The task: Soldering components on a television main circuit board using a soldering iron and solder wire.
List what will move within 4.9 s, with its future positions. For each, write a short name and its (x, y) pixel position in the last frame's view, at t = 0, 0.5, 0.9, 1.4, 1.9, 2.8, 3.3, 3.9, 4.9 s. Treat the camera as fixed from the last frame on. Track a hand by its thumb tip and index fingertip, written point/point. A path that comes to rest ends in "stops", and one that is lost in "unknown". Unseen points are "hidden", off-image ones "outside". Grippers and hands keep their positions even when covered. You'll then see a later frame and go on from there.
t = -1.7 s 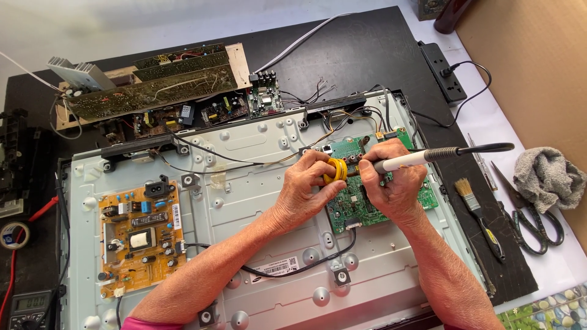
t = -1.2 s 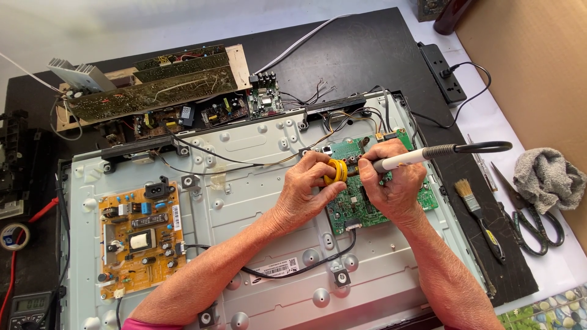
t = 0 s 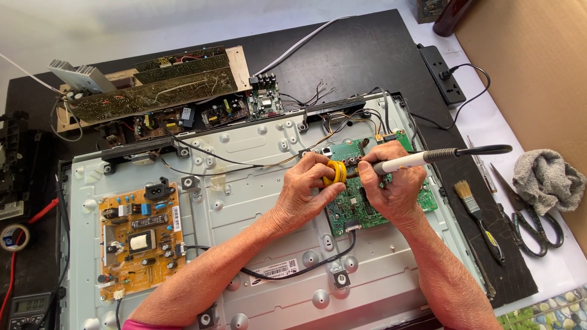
white-handled soldering iron: (404, 162) (404, 163) (406, 161) (404, 161) (410, 152) (411, 146) (407, 155) (411, 147) (411, 150)
right hand: (361, 159)/(364, 164) (362, 159)/(364, 163) (363, 158)/(366, 165) (361, 158)/(364, 163) (366, 151)/(371, 157) (363, 147)/(371, 154) (361, 153)/(368, 158) (365, 149)/(371, 154) (365, 149)/(372, 155)

